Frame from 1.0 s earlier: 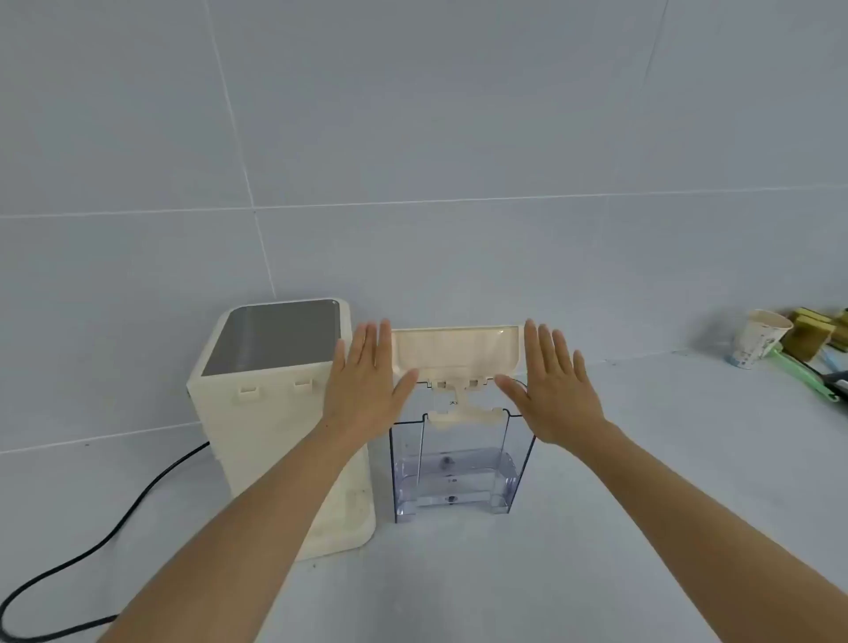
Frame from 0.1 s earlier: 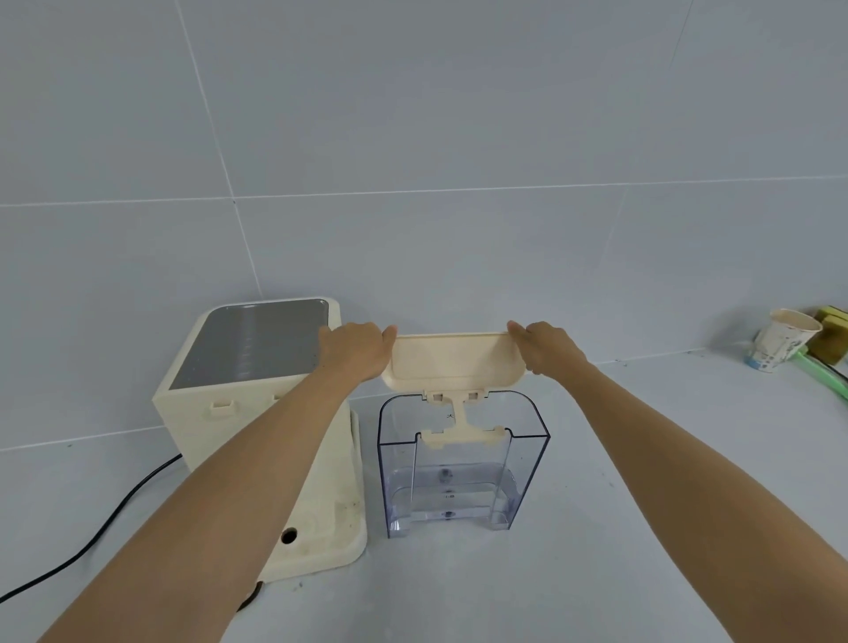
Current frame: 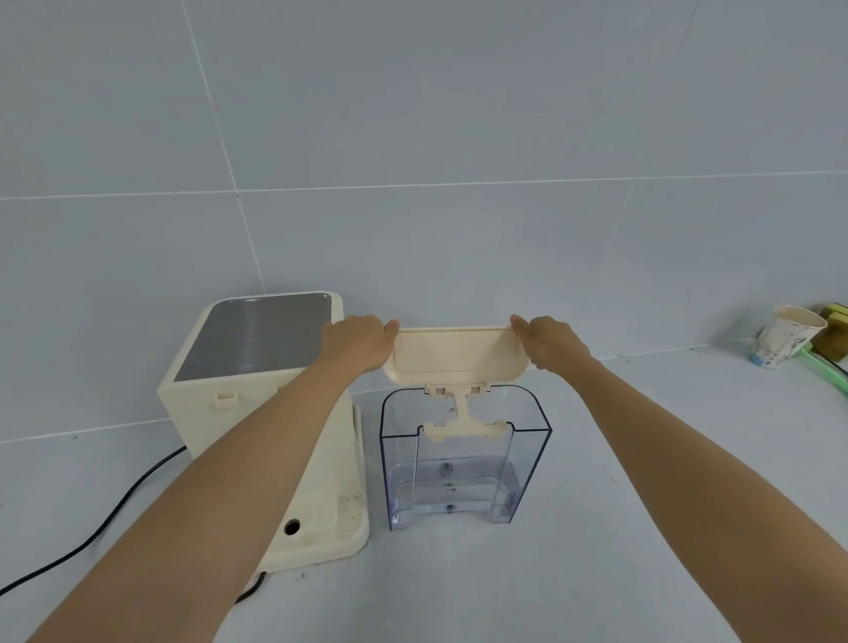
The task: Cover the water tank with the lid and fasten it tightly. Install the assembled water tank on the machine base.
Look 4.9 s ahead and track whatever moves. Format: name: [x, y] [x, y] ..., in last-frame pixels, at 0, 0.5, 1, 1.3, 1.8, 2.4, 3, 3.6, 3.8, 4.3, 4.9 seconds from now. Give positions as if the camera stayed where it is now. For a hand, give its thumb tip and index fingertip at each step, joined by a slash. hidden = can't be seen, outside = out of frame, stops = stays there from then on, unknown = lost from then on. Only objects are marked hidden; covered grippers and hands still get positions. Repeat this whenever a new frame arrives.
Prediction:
clear plastic water tank: [458, 464] [458, 464] [458, 464] [458, 464] [461, 467] [468, 489] [477, 528] [475, 582] [454, 573] [451, 486] [452, 492]
cream tank lid: [456, 355] [462, 373] [461, 411] [460, 410] [458, 404] [461, 425] [492, 439] [487, 429] [474, 427] [455, 420] [457, 421]
left hand: [390, 314]/[370, 352] [399, 350]/[363, 381] [402, 422]/[365, 423] [404, 435]/[369, 425] [452, 486]/[412, 415] [475, 444]/[404, 391] [497, 425]/[476, 390] [529, 541]/[505, 467] [492, 534]/[482, 466] [419, 450]/[424, 389] [417, 478]/[370, 397]
right hand: [516, 318]/[528, 351] [533, 350]/[538, 374] [531, 432]/[529, 410] [529, 432]/[526, 402] [500, 381]/[511, 374] [495, 443]/[522, 441] [505, 454]/[546, 489] [465, 384]/[458, 386] [465, 382]/[462, 387] [488, 399]/[500, 397] [500, 469]/[544, 391]

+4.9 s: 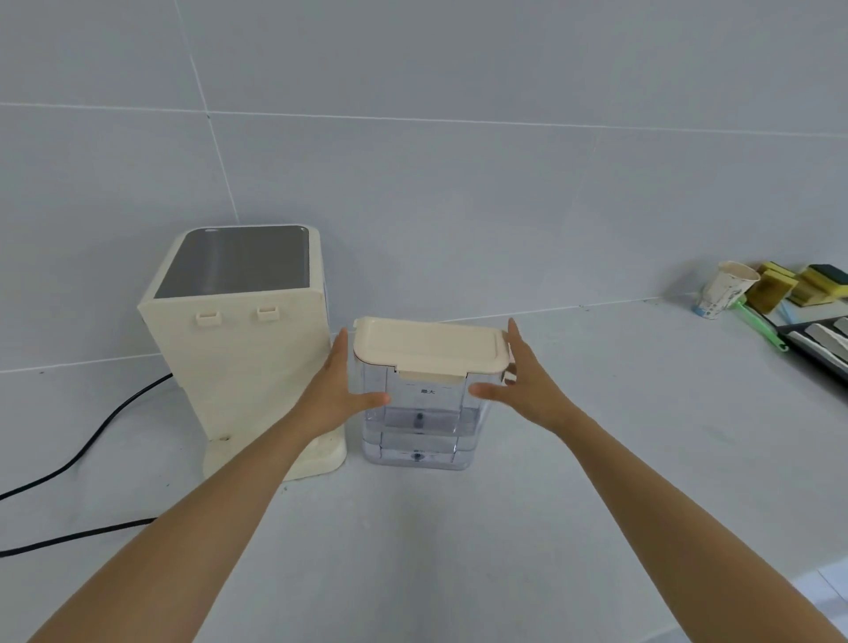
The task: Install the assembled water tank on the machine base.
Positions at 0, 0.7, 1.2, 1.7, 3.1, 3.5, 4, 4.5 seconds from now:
clear plastic water tank: [424, 416] [420, 414] [300, 351] [244, 356] [246, 399] [244, 403] [242, 405] [238, 408]
cream tank lid: [431, 346] [431, 347] [299, 255] [237, 256] [252, 318] [252, 319] [248, 318] [232, 320]
left hand: [393, 394]/[349, 325] [392, 403]/[372, 351] [259, 350]/[235, 308] [193, 359]/[168, 304] [206, 410]/[193, 357] [206, 410]/[192, 361] [202, 410]/[195, 358] [135, 331]/[111, 287]
right hand: [469, 384]/[510, 319] [451, 423]/[472, 384] [348, 354]/[368, 298] [287, 357]/[304, 306] [287, 398]/[309, 343] [288, 402]/[312, 345] [284, 401]/[315, 343] [282, 343]/[317, 291]

